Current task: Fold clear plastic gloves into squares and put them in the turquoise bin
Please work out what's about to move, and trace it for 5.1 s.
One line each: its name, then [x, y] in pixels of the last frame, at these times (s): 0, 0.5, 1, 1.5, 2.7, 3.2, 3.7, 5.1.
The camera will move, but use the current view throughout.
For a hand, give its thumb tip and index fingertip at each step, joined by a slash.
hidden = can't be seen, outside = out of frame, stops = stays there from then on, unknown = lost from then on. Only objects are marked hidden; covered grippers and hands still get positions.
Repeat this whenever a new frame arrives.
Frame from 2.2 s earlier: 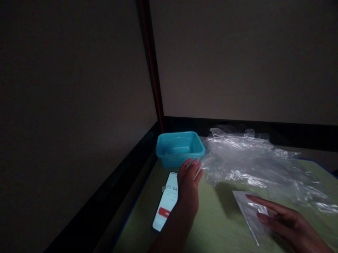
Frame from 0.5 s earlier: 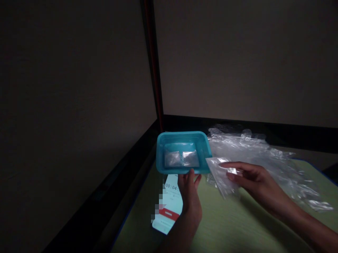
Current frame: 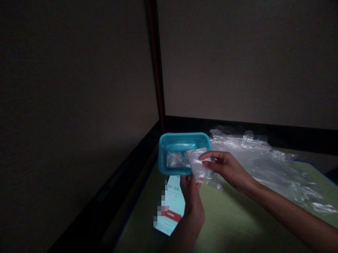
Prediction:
folded clear plastic glove square: [199, 164] [180, 155] [179, 156] [182, 157] hidden [189, 153] [190, 153] [197, 156]
right hand: [201, 164]/[201, 160] [188, 157]/[185, 150] [187, 158]/[189, 149] [190, 149]/[189, 146] unknown

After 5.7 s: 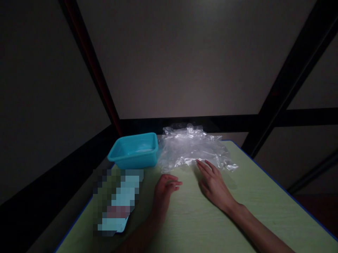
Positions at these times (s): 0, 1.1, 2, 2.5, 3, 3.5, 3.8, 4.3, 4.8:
clear plastic glove: [194, 155] [189, 204] [198, 217] [221, 226] [214, 220] [211, 222] [209, 219] [211, 218] [205, 213]
left hand: [177, 185]/[176, 182] [174, 184]/[173, 175] [175, 186]/[165, 171] [184, 208]/[184, 178] [179, 202]/[180, 178] [178, 199]/[183, 181] [192, 216]/[192, 190] [193, 231]/[189, 190] [187, 208]/[186, 191]
right hand: [204, 183]/[195, 166] [194, 239]/[180, 235] [209, 197]/[200, 181] [232, 186]/[222, 178] [220, 175]/[218, 166] [203, 190]/[196, 187] [197, 215]/[190, 186] [233, 228]/[209, 180] [212, 187]/[201, 180]

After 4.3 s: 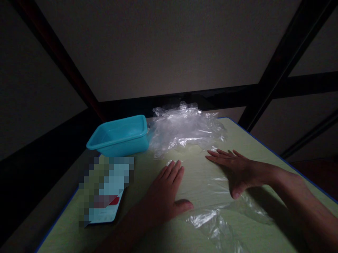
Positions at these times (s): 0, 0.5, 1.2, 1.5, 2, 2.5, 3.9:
clear plastic glove: [209, 193] [202, 190] [200, 192] [193, 191] [193, 190] [192, 189] [209, 243]
left hand: [191, 207]/[185, 169] [184, 187]/[182, 171] [197, 226]/[190, 174] [167, 168]/[171, 168] [173, 207]/[176, 195] [182, 214]/[183, 192] [190, 228]/[181, 227]
right hand: [231, 199]/[206, 157] [210, 163]/[198, 158] [213, 225]/[184, 170] [208, 228]/[206, 213] [228, 244]/[216, 222] [222, 219]/[216, 229] [235, 224]/[230, 221]

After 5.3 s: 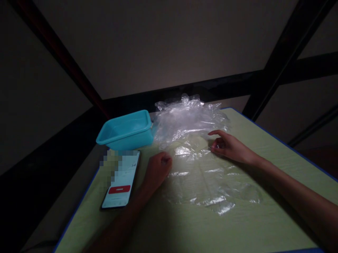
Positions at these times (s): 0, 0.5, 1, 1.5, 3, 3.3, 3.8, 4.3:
clear plastic glove: [203, 176] [200, 169] [201, 171] [201, 172] [203, 172] [205, 171] [206, 170] [207, 172]
left hand: [169, 160]/[171, 162] [168, 159]/[167, 149] [192, 181]/[198, 170] [192, 182]/[194, 167] [192, 181]/[194, 167] [195, 183]/[201, 177] [211, 218]/[216, 196] [218, 230]/[223, 207]
right hand: [210, 149]/[207, 137] [210, 141]/[209, 134] [229, 204]/[227, 190] [230, 193]/[225, 198] [212, 174]/[215, 173] [214, 174]/[210, 170] [216, 165]/[212, 161] [214, 164]/[217, 165]

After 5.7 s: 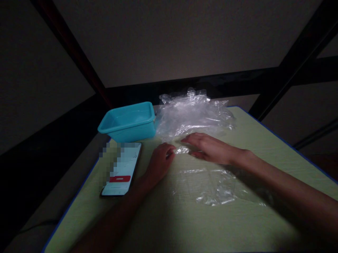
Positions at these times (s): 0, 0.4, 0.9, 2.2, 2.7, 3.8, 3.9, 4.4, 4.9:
clear plastic glove: [207, 176] [206, 176] [207, 177] [209, 177] [209, 177] [211, 181] [210, 182] [208, 184] [208, 186]
left hand: [170, 154]/[175, 151] [169, 152]/[173, 156] [168, 153]/[171, 157] [189, 170]/[191, 157] [195, 184]/[192, 158] [196, 178]/[192, 169] [196, 177]/[193, 172] [185, 167]/[187, 165] [179, 168]/[186, 153]
right hand: [191, 153]/[180, 145] [185, 151]/[174, 148] [208, 154]/[199, 151] [212, 165]/[199, 153] [214, 174]/[200, 159] [227, 150]/[218, 150] [226, 150]/[215, 149] [222, 152]/[209, 147] [221, 152]/[207, 146]

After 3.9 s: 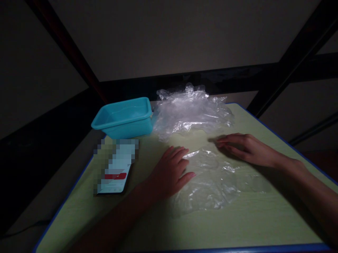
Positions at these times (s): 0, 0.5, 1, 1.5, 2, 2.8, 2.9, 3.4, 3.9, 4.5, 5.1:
clear plastic glove: [207, 179] [205, 181] [205, 183] [217, 194] [213, 196] [210, 196] [210, 196] [207, 195] [203, 194] stops
left hand: [194, 174]/[190, 168] [183, 164]/[184, 162] [177, 165]/[183, 150] [199, 213]/[209, 174] [192, 200]/[187, 207] [186, 167]/[190, 163] [191, 172]/[197, 158] [190, 173]/[196, 159] [185, 163]/[189, 155] [180, 159]/[185, 150] [165, 159]/[182, 148]
right hand: [224, 147]/[213, 146] [220, 148]/[207, 143] [219, 149]/[205, 143] [219, 150]/[207, 146] [220, 150]/[207, 146] [225, 147]/[210, 141] [225, 146]/[210, 141] [232, 143]/[216, 138] [235, 145]/[216, 141] [230, 148]/[212, 144] [222, 149]/[208, 143]

